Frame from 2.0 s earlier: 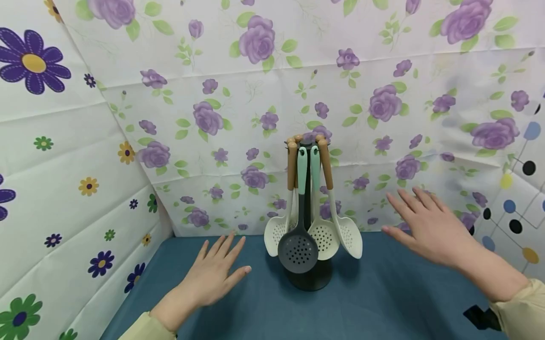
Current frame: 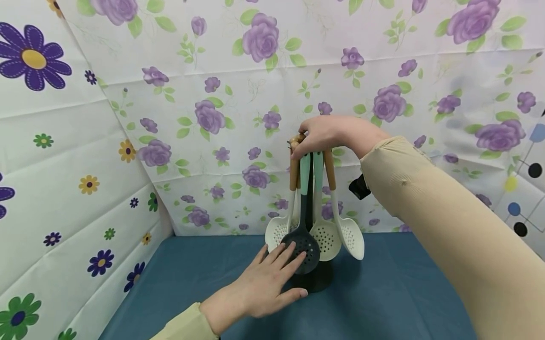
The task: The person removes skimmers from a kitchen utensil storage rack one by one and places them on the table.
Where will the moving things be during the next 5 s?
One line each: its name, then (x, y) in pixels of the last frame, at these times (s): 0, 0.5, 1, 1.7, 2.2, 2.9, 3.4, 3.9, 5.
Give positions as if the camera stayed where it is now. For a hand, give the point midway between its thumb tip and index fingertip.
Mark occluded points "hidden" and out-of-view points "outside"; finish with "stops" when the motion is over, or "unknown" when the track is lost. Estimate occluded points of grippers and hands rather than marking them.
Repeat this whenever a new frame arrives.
black utensil rack with wooden-handled utensils: (311, 210) (311, 210) (309, 210) (309, 210) (317, 210) (373, 210) (409, 215) (411, 215) (390, 217)
dark gray skimmer with mint handle: (302, 223) (302, 223) (302, 223) (301, 222) (304, 221) (357, 220) (392, 226) (394, 226) (374, 228)
cream skimmer with mint handle: (318, 214) (318, 214) (318, 214) (318, 215) (322, 216) (378, 219) (414, 226) (418, 225) (397, 226)
right hand: (292, 146) (293, 150) (294, 151) (298, 154) (308, 152) (369, 147) (406, 155) (413, 155) (377, 148)

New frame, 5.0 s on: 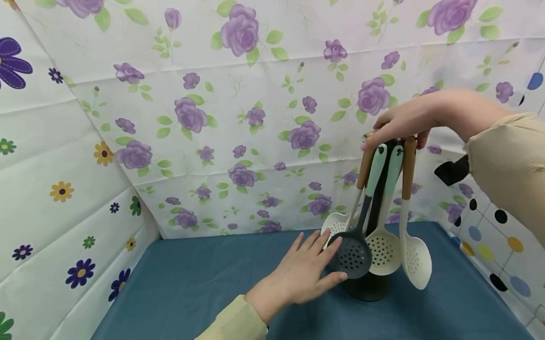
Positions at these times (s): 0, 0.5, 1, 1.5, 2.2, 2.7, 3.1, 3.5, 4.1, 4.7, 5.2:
dark gray skimmer with mint handle: (361, 223) (361, 223) (361, 223) (362, 222) (364, 220) (359, 227) (346, 229) (331, 232) (312, 245) (310, 259) (306, 271)
left hand: (337, 252) (347, 218) (361, 183) (375, 168) (374, 166) (364, 171) (350, 173) (332, 178) (310, 185) (302, 194) (300, 204)
right hand: (362, 142) (380, 137) stops

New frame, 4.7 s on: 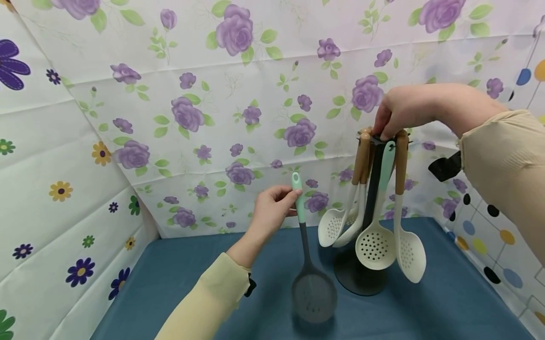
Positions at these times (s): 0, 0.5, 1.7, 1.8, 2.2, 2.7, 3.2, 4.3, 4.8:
dark gray skimmer with mint handle: (307, 255) (303, 267) (307, 281) stops
left hand: (298, 191) (296, 201) (296, 219) (296, 220) (298, 223) (302, 225) (301, 228) (298, 236) (297, 239)

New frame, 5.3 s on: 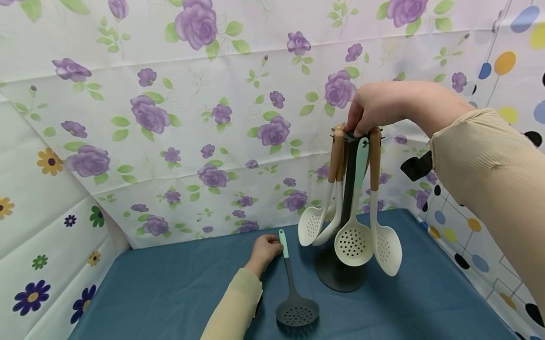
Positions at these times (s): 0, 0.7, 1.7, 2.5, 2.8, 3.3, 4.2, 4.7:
cream skimmer with mint handle: (354, 212) (354, 212) (354, 212) (354, 212) (354, 212) (349, 215) (343, 214) (343, 214)
left hand: (277, 240) (279, 229) (309, 242) (318, 271) (318, 279) unknown
right hand: (347, 133) (347, 133) (345, 133) (333, 134) (331, 137) (331, 136) (345, 129) (345, 133)

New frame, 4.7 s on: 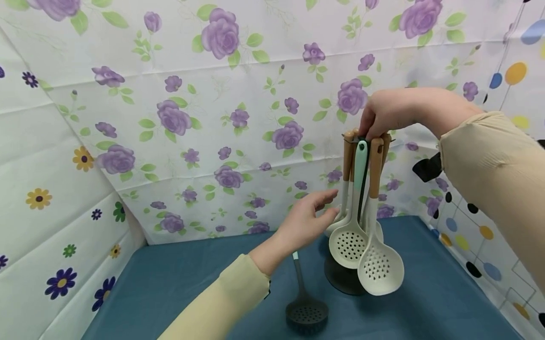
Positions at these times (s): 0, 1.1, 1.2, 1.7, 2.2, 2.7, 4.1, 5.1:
cream skimmer with mint handle: (354, 215) (355, 215) (355, 215) (355, 215) (355, 215) (349, 211) (345, 215) (326, 224)
left hand: (333, 198) (353, 165) (356, 163) (356, 164) (357, 164) (356, 163) (353, 166) (331, 172)

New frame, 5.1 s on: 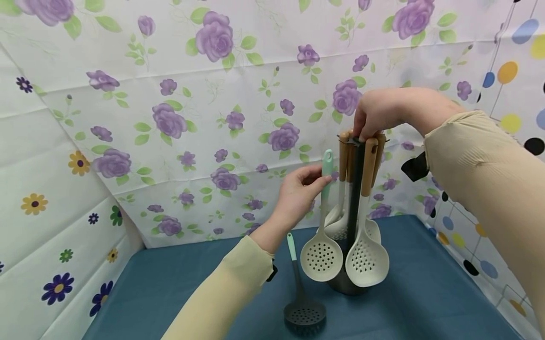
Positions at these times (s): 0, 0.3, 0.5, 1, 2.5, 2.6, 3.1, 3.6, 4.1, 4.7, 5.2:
cream skimmer with mint handle: (322, 225) (314, 226) (309, 227) (291, 229) (258, 251) (257, 253) (255, 263) (254, 271) (257, 274) stops
left hand: (326, 173) (315, 174) (308, 175) (288, 177) (250, 192) (249, 194) (248, 204) (249, 213) (250, 217) (253, 220) (253, 222)

